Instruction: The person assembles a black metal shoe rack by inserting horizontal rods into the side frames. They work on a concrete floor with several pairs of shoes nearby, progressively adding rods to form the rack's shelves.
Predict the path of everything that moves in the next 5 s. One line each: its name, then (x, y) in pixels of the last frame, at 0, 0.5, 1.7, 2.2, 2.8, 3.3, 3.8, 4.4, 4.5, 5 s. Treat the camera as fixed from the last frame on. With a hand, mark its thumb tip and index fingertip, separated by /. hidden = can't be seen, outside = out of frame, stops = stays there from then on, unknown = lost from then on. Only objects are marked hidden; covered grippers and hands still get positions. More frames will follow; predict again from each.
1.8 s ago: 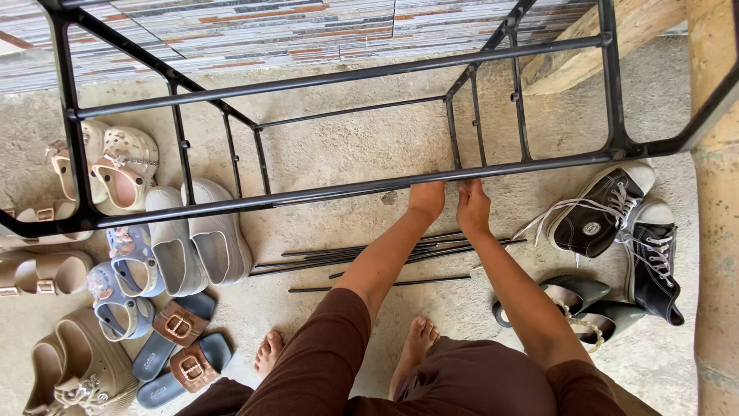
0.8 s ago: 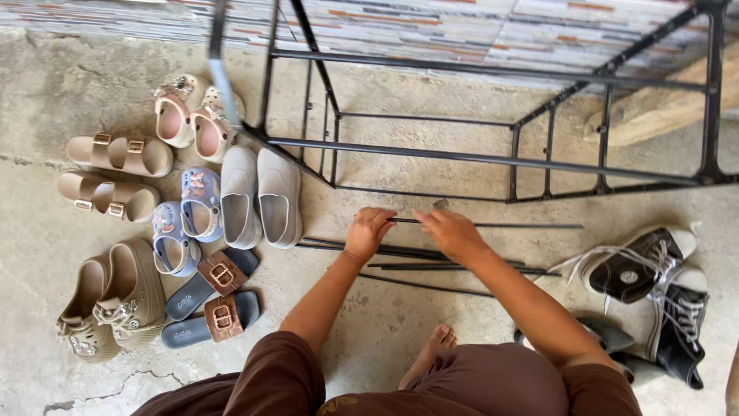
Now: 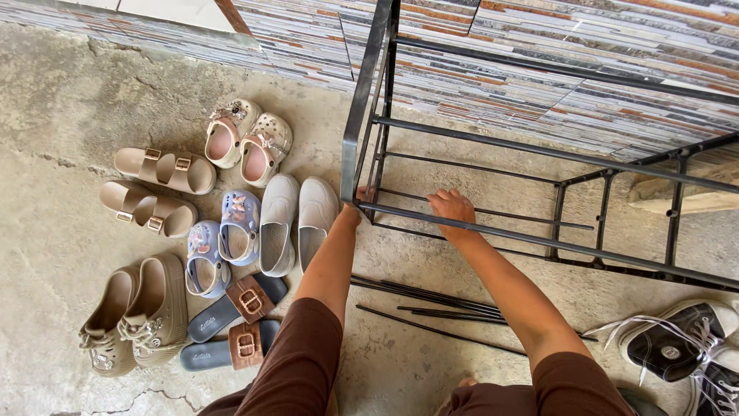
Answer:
black metal shoe rack frame: (520, 173) (517, 178) (517, 192) (533, 170) (475, 176) (473, 176) (472, 183) (540, 172) stops
thin black metal rod: (485, 211) (485, 211) (476, 211) (483, 203) (462, 208) (459, 208) (453, 210) (466, 207) stops
left hand: (374, 178)/(380, 178) (374, 162)/(390, 162) (369, 190)/(372, 197) (471, 241)/(472, 236) (547, 228)/(558, 224) (543, 226)/(553, 222) (539, 227)/(548, 220) (411, 244)/(381, 241) (389, 236)/(366, 227) (367, 216)/(369, 201)
right hand: (430, 205)/(428, 199) (431, 204)/(430, 198) (423, 201)/(426, 200) (534, 274)/(537, 272) (553, 231)/(560, 218) (551, 233)/(557, 221) (551, 235)/(556, 219) (477, 316)/(478, 304) (469, 317)/(469, 303) (471, 299)/(473, 291)

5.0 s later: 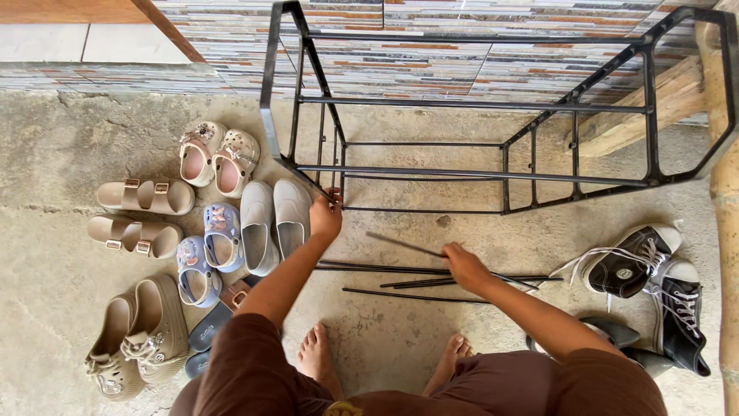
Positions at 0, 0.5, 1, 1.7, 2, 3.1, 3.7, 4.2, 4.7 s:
black metal shoe rack frame: (462, 121) (467, 120) (469, 117) (477, 122) (470, 125) (445, 118) (428, 122) stops
thin black metal rod: (453, 259) (455, 182) (446, 176) (450, 168) (448, 165) (427, 162) (420, 165) (416, 165) (410, 167)
left hand: (337, 203)/(336, 189) (338, 153)/(341, 152) (339, 151)/(343, 148) (338, 153)/(344, 151) (334, 153)/(339, 152) (419, 228)/(411, 228) (508, 169)/(523, 168) (505, 172)/(517, 171) (508, 172)/(514, 171)
right hand: (442, 258)/(443, 251) (413, 182)/(404, 167) (410, 173)/(402, 164) (414, 170)/(406, 159) (402, 165)/(403, 158) (546, 201)/(540, 207) (518, 179)/(517, 170) stops

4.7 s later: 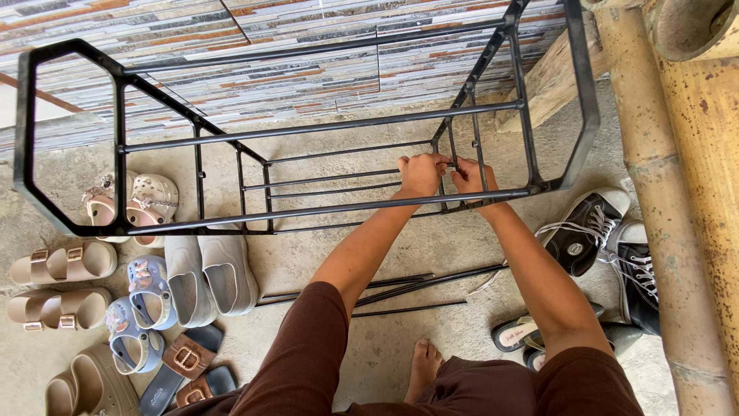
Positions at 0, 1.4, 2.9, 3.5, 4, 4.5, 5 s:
black metal shoe rack frame: (329, 136) (376, 126) (352, 137) (343, 140) (346, 125) (320, 139) (312, 139)
thin black metal rod: (344, 177) (296, 175) stops
thin black metal rod: hidden (350, 278) (334, 231) (325, 220) (328, 210) (313, 218) (318, 215)
left hand: (439, 167)/(446, 164) (226, 215)/(228, 212) (235, 222)/(230, 213) (222, 223)/(215, 212) (219, 225)/(199, 214) (397, 209)/(405, 192) (411, 210)/(423, 208)
right hand: (453, 174)/(449, 160) (353, 281)/(352, 275) (325, 235)/(314, 224) (304, 223)/(307, 214) (300, 206)/(320, 214) (302, 233)/(299, 212) (424, 216)/(435, 203)

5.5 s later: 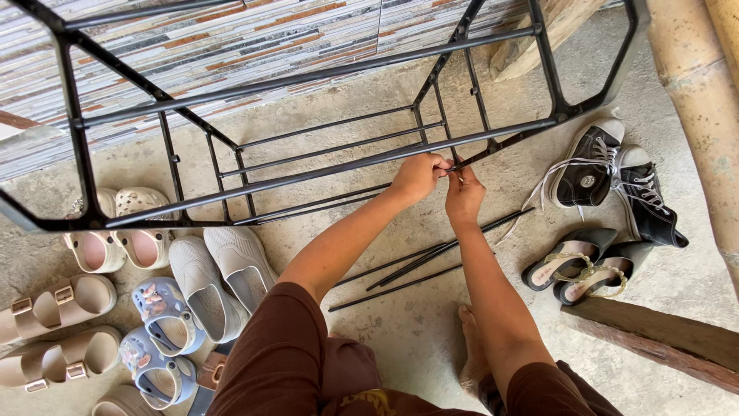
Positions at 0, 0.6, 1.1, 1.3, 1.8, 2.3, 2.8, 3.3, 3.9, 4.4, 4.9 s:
black metal shoe rack frame: (318, 110) (322, 109) (315, 120) (312, 127) (313, 121) (315, 129) (330, 119) (330, 119) (355, 109) (340, 115) (340, 120)
thin black metal rod: (393, 263) (393, 263) (393, 263) (393, 263) (393, 263) (393, 263) (367, 269) (401, 255) (344, 134) (338, 131) (339, 130)
left hand: (439, 171)/(447, 168) (447, 189)/(444, 190) (416, 181)/(419, 178) (417, 181)/(420, 177) (420, 185)/(424, 183) (420, 190)/(427, 186) (363, 256)/(375, 251) (149, 238)/(147, 226) (211, 152)/(202, 136) stops
right hand: (452, 172)/(454, 158) (452, 175)/(452, 168) (437, 186)/(442, 171) (437, 183)/(439, 173) (438, 184)/(439, 180) (439, 192)/(438, 188) (378, 275)/(372, 266) (403, 261)/(391, 251) (305, 148)/(284, 135) (300, 141)/(285, 132) (301, 138)/(290, 130)

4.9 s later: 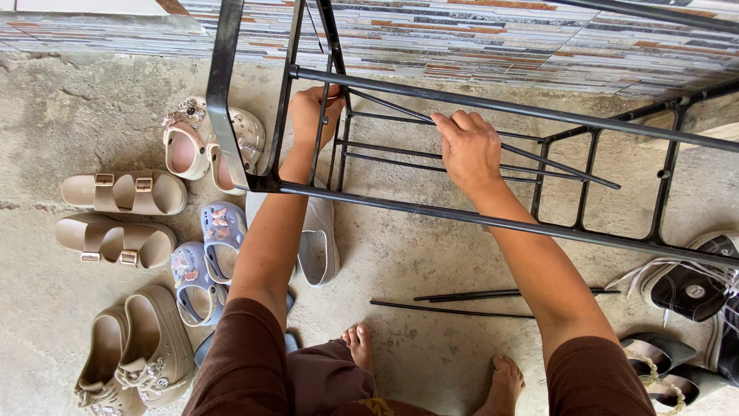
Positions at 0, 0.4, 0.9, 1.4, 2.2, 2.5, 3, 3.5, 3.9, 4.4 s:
black metal shoe rack frame: (485, 127) (482, 124) (487, 120) (483, 116) (448, 118) (461, 124) (495, 123) (510, 127) (541, 143) (541, 143)
thin black metal rod: (483, 139) (479, 131) (469, 106) (452, 117) (441, 119) (451, 119) (455, 118) (453, 118) (461, 127) (461, 127)
left hand: (340, 100)/(337, 89) (340, 99)/(336, 88) (339, 101)/(335, 92) (307, 211)/(311, 204) (526, 135)/(527, 129) (537, 129)/(562, 127) (540, 131)/(568, 128) (538, 137)/(556, 128) (528, 145)/(554, 114) (449, 312)/(465, 292)
right hand: (439, 129)/(433, 117) (435, 125)/(432, 113) (426, 101)/(432, 113) (442, 122)/(424, 96) (563, 149)/(586, 125) (569, 145)/(589, 120) (569, 148)/(585, 122) (560, 149)/(577, 128) (591, 207)/(590, 204) (490, 294)/(482, 286)

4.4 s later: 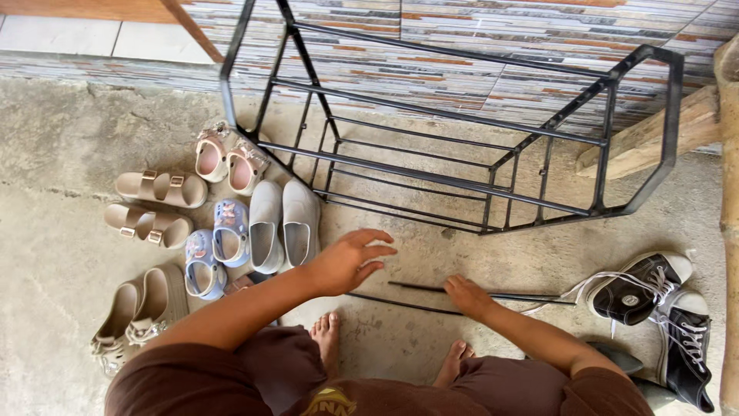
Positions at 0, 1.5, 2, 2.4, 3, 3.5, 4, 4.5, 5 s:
black metal shoe rack frame: (433, 133) (457, 140) (451, 147) (447, 140) (448, 142) (447, 135) (435, 118) (414, 138) (409, 145)
thin black metal rod: (479, 294) (425, 148) (431, 135) (436, 116) (442, 111) (435, 106) (422, 97) (429, 113) (431, 114)
left hand: (381, 265)/(395, 251) (304, 97)/(302, 77) (319, 108)/(315, 81) (313, 105)/(311, 77) (312, 108)/(315, 83) (289, 229)/(299, 224) (504, 133)/(524, 108) (524, 128)/(535, 119) (531, 134)/(554, 125)
right hand: (451, 294)/(445, 287) (381, 138)/(375, 111) (383, 124)/(369, 101) (376, 105)/(374, 95) (369, 100)/(385, 106) (416, 225)/(406, 210) (563, 196)/(564, 190) (546, 235)/(544, 236) (554, 149)/(561, 129)

